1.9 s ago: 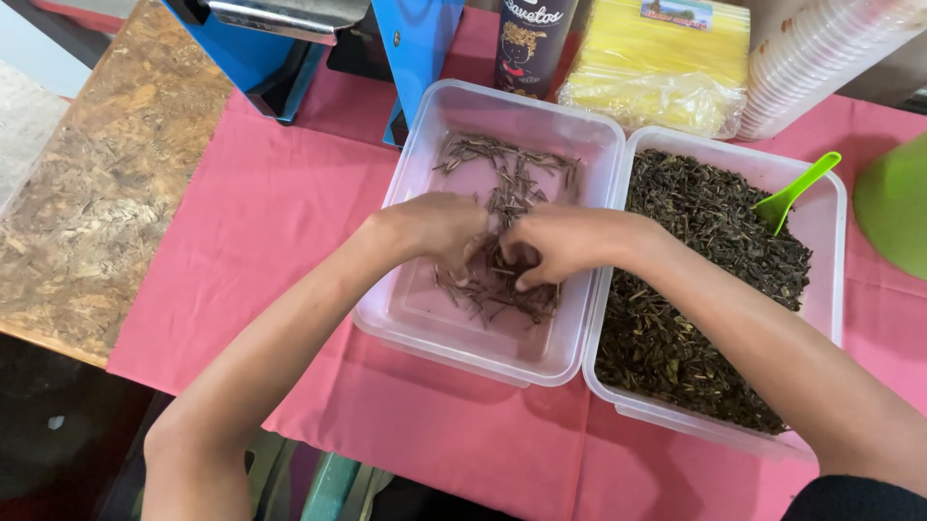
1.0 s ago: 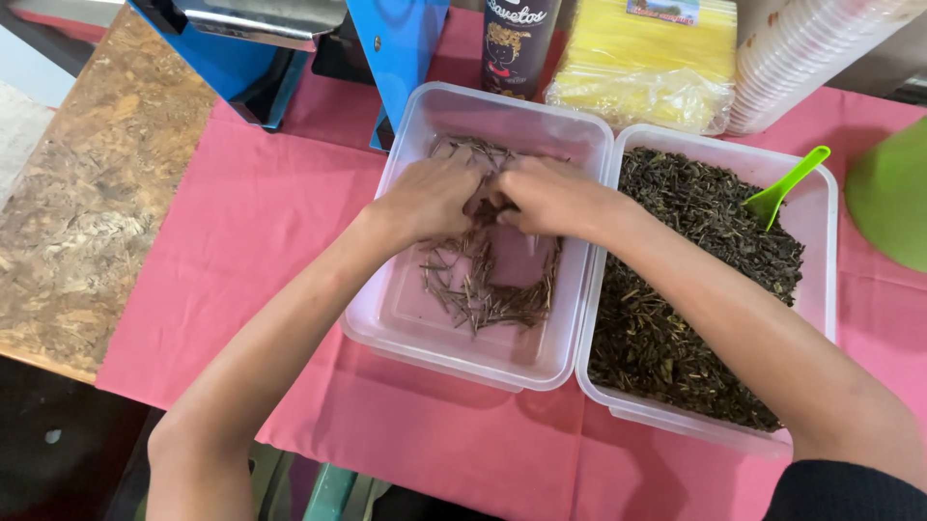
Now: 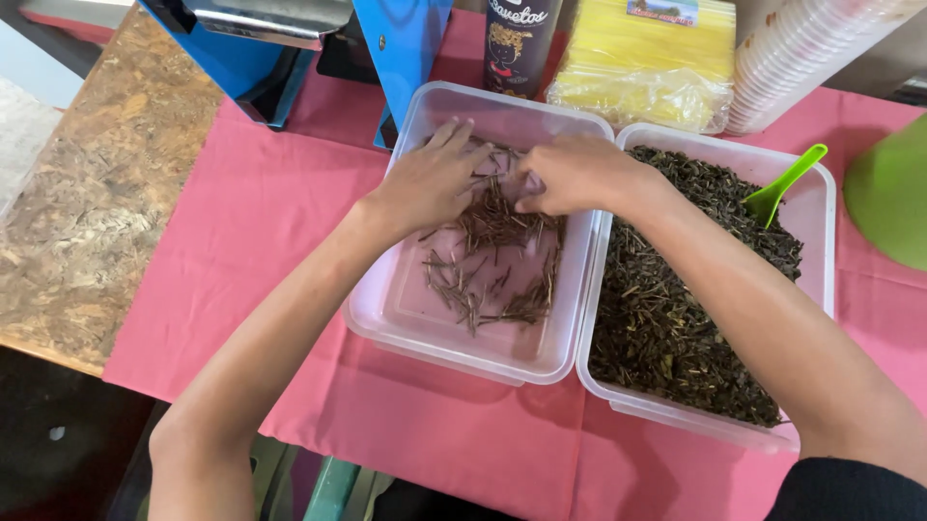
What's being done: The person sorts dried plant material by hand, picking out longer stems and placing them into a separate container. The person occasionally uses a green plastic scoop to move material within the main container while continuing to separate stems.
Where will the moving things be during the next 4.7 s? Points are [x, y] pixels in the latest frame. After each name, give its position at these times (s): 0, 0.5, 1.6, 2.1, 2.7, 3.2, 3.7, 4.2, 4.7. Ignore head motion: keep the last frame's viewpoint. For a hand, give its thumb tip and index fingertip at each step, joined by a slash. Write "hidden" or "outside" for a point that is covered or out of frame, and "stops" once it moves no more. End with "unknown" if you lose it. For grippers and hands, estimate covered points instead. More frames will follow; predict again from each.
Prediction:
green plastic scoop: [782, 184] [782, 184] [815, 195] [779, 159] [830, 175] [843, 214] [848, 218] [855, 275] [788, 344]
bunch of long dried stems: [492, 221] [497, 219] [533, 194] stops
left hand: [471, 194]/[489, 149] [486, 247]/[488, 212] [749, 232]/[748, 194] [751, 187]/[759, 181] [731, 187]/[735, 181] [716, 227]/[712, 211] [696, 228]/[709, 224] [735, 215]/[735, 204] [733, 204]/[731, 197]
right hand: [511, 215]/[519, 194] [495, 214]/[522, 209] [826, 180]/[837, 189] [767, 177]/[778, 175] [830, 163]/[834, 139] [848, 179]/[844, 176] [836, 183]/[842, 167] [831, 229]/[824, 236] [777, 348]/[766, 340]

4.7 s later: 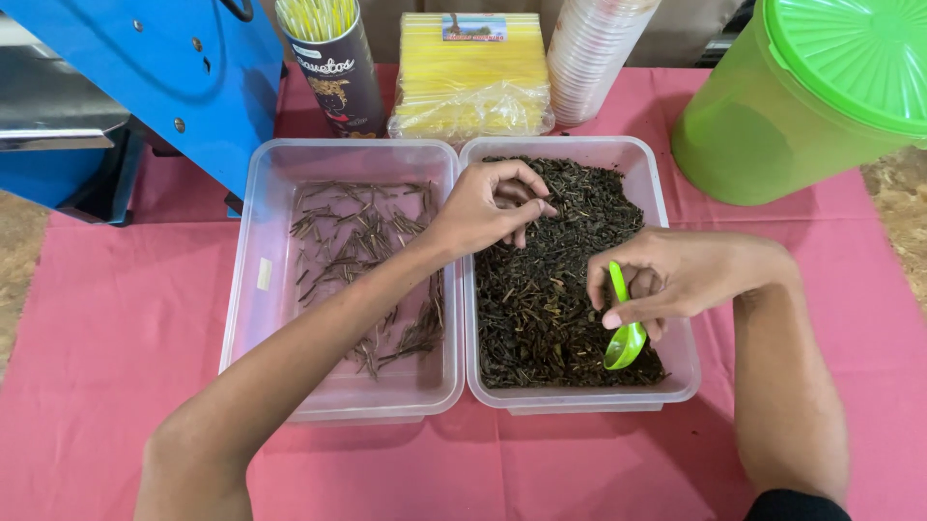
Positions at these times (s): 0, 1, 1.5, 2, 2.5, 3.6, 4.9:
green plastic scoop: [623, 321] [605, 285] [608, 219] [603, 332] [601, 349] [562, 325] [580, 235]
right hand: [608, 330]/[602, 323] [594, 285]/[585, 275] [611, 204]/[609, 200] [607, 331]/[580, 339] [620, 359]/[587, 343] [581, 330]/[602, 329] [598, 247]/[604, 274]

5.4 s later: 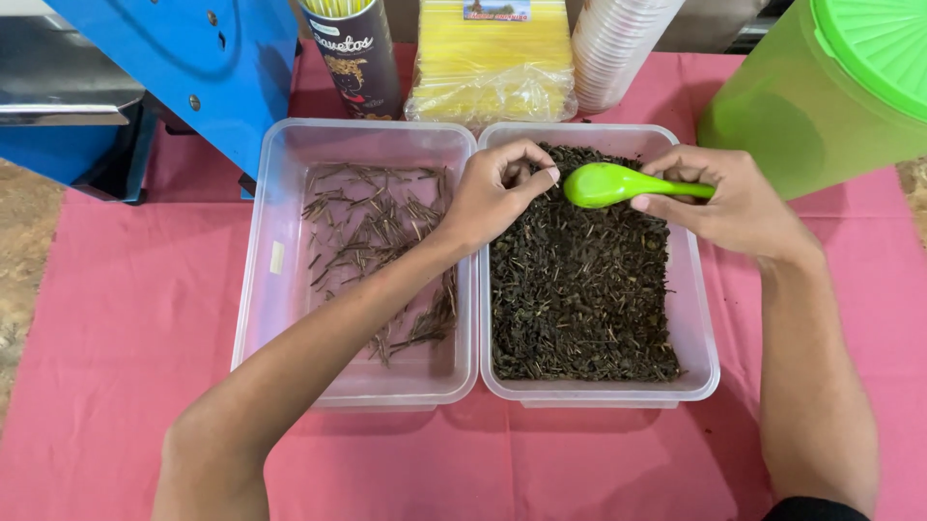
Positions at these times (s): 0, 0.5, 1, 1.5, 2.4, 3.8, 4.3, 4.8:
green plastic scoop: [630, 184] [682, 160] [681, 198] [640, 197] [646, 175] stops
left hand: [556, 174]/[555, 177] [561, 189]/[564, 192] [574, 211]/[578, 211] [574, 207]/[578, 206] [572, 198]/[574, 201] [571, 198]/[571, 203] [575, 207]/[579, 200] [564, 201]/[576, 184]
right hand: [634, 207]/[630, 184] [686, 146]/[700, 145] [682, 167]/[729, 216] [621, 182]/[646, 192] [596, 255]/[592, 221] [610, 246]/[603, 244] [608, 209]/[606, 198] [589, 200]/[584, 192]

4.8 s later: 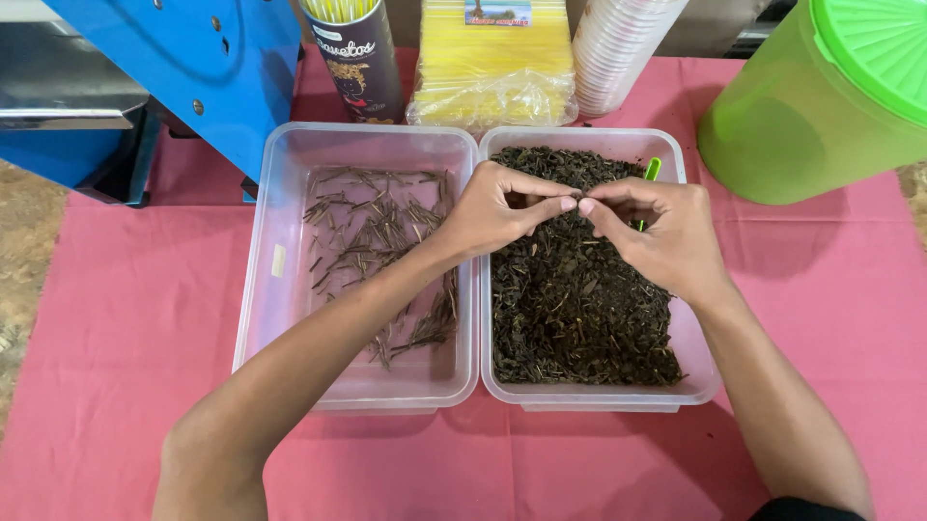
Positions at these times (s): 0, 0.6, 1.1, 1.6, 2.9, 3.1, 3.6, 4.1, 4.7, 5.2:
green plastic scoop: [649, 179] [649, 179] [649, 179] [649, 179] [649, 179] [649, 179] [649, 179] [649, 179] [649, 179] [645, 202]
right hand: [590, 205]/[586, 197] [584, 208]/[574, 206] [578, 211]/[570, 209] [572, 213]/[569, 207] [598, 208]/[580, 204] [605, 207]/[581, 200] [594, 201]/[587, 200] [580, 204]/[583, 192] [580, 200]/[583, 187] [650, 170]/[674, 172]

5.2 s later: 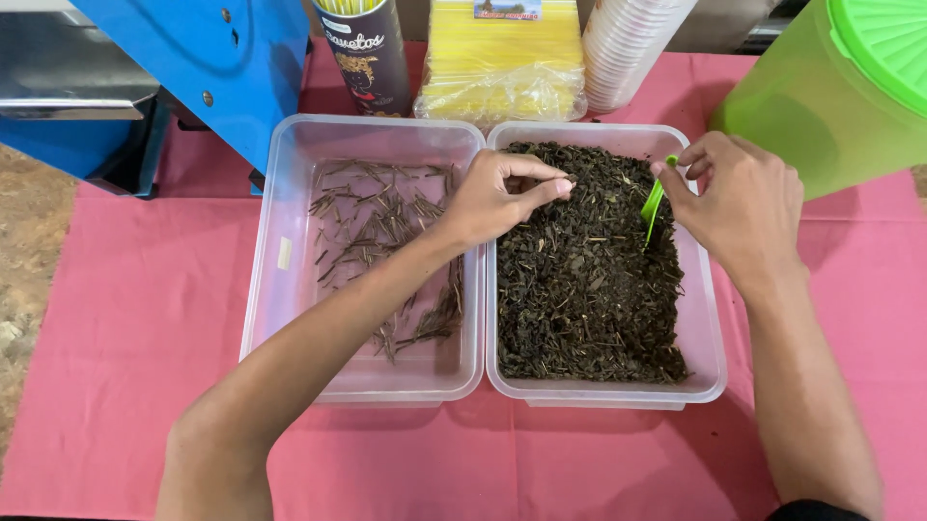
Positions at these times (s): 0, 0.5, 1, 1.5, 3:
green plastic scoop: [655, 198] [643, 199] [664, 162] [659, 157] [682, 198]
left hand: [570, 187]/[574, 184] [580, 210]/[589, 205] [577, 210]/[583, 201] [570, 193]/[577, 180] [566, 177]/[569, 164]
right hand: [660, 166]/[684, 169] [623, 193]/[615, 161] [668, 141]/[671, 129] [670, 141]/[667, 139] [692, 156]/[692, 143]

